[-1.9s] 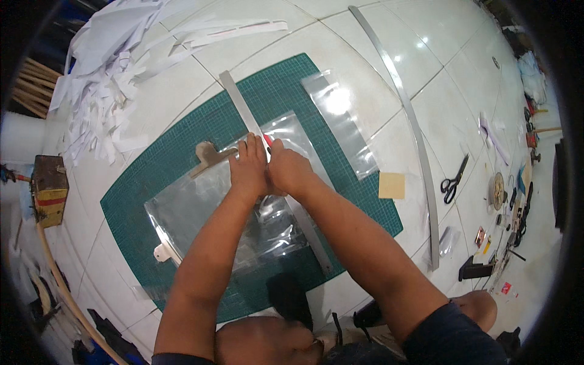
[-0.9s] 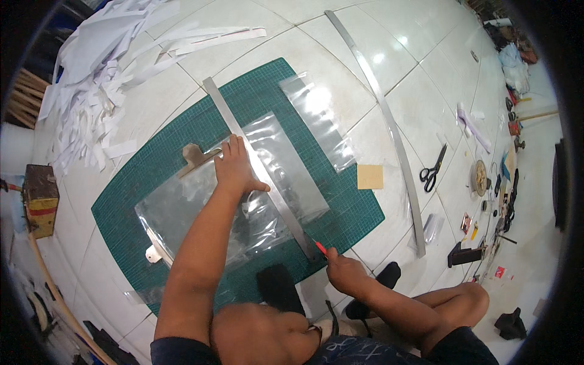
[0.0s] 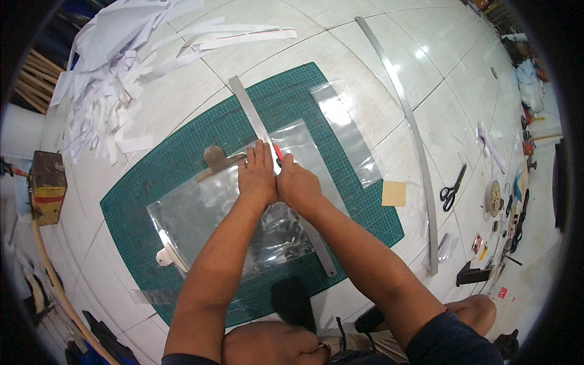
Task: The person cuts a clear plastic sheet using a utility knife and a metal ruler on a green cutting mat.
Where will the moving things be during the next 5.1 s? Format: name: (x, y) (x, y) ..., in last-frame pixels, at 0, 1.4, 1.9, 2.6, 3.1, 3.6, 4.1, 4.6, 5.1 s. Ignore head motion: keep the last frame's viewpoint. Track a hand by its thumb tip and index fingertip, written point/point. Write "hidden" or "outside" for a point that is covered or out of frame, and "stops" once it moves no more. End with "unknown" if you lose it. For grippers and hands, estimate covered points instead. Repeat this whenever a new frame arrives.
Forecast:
red utility knife: (278, 154) (319, 229) (349, 235) (327, 174) (365, 128) (321, 225) (322, 173) stops
short metal ruler: (276, 172) (282, 177) (281, 182) (283, 178) (282, 178) (286, 180) (282, 168) stops
clear plastic strip: (310, 162) (310, 162) (310, 162) (310, 163) (343, 133) stops
left hand: (274, 189)/(264, 144) (285, 201)/(262, 142) (283, 201)/(258, 144) (287, 202)/(261, 144) (287, 201)/(261, 144) (283, 198)/(263, 152) (251, 237)/(232, 206) (252, 244)/(239, 200) (256, 232)/(248, 197)
right hand: (282, 172)/(289, 167) (325, 247)/(329, 240) (350, 253)/(358, 246) (325, 191)/(337, 184) (357, 145)/(368, 140) (314, 244)/(329, 230) (321, 189)/(330, 182) (262, 171)/(267, 147) (203, 147)/(215, 142)

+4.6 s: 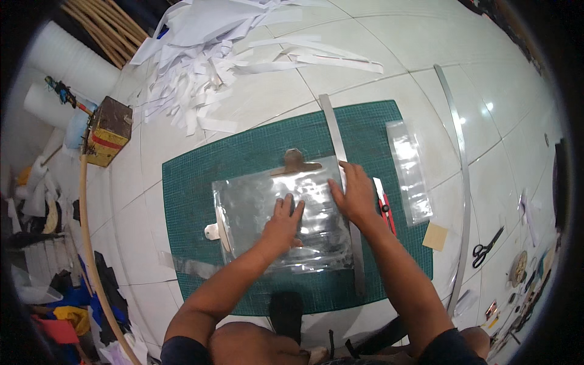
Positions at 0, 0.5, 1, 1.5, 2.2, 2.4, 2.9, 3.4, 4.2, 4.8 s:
short metal ruler: (349, 193) (349, 193) (349, 193) (350, 187) (345, 189) (319, 201) (318, 207) (318, 202) stops
large metal bulldog clip: (295, 163) (288, 165) (254, 138) (225, 144) stops
tan cardboard square: (435, 236) (435, 236) (435, 236) (435, 236) (435, 236) (435, 236) (436, 235) (424, 213) (335, 168) (334, 168)
left hand: (300, 246)/(303, 203) (307, 237)/(311, 203) (316, 234)/(319, 206) (303, 234)/(303, 209) (298, 219)/(308, 183) (304, 213)/(306, 182) (320, 216)/(308, 167) (322, 215)/(307, 167) (327, 216)/(312, 168) (326, 216)/(315, 170)
right hand: (333, 183)/(342, 164) (284, 146)/(295, 146) (257, 112)/(269, 130) (363, 242)/(376, 242) (345, 278)/(362, 267) (325, 281)/(341, 272) (427, 238)/(444, 248) (436, 225)/(439, 226) (346, 171)/(353, 166) (345, 171)/(351, 166)

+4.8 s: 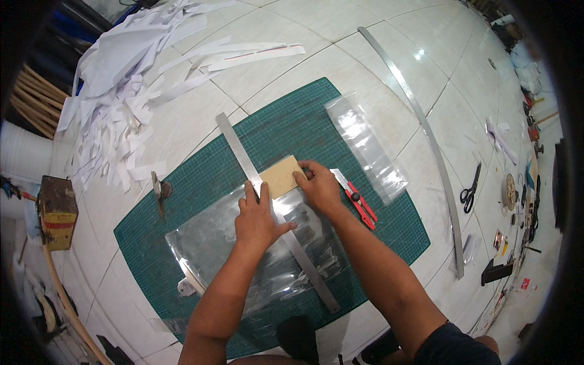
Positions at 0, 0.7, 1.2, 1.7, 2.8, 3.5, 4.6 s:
red utility knife: (356, 199) (356, 199) (356, 199) (356, 199) (356, 199) (356, 199) (281, 193)
tan cardboard square: (282, 176) (281, 176) (280, 177) (338, 241) (333, 265) (334, 266) (376, 257)
left hand: (293, 229)/(262, 185) (292, 231)/(260, 186) (291, 233)/(260, 186) (283, 238)/(262, 184) (276, 236)/(258, 182) (276, 236)/(257, 181) (281, 234)/(254, 182)
right hand: (296, 174)/(300, 165) (294, 175)/(298, 167) (294, 174)/(298, 167) (351, 235)/(353, 223) (344, 260)/(348, 248) (344, 262)/(348, 249) (288, 215)/(294, 200)

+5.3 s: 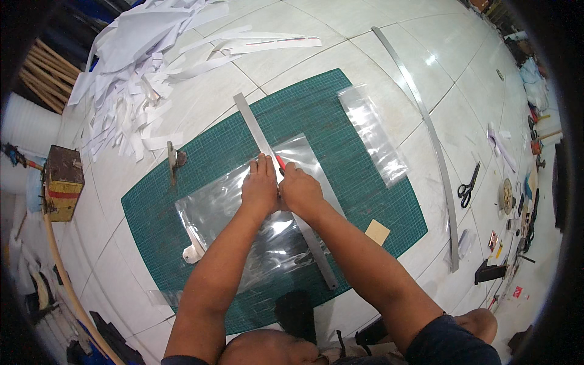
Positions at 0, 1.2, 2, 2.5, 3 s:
red utility knife: (280, 163) (342, 275) (283, 167) stops
left hand: (275, 194)/(266, 158) (289, 209)/(265, 155) (278, 193)/(267, 157) (274, 196)/(266, 157) (275, 198)/(269, 156)
right hand: (286, 181)/(291, 173) (351, 292)/(354, 286) (284, 186)/(291, 179) (285, 185)/(291, 180) (285, 181)/(290, 176)

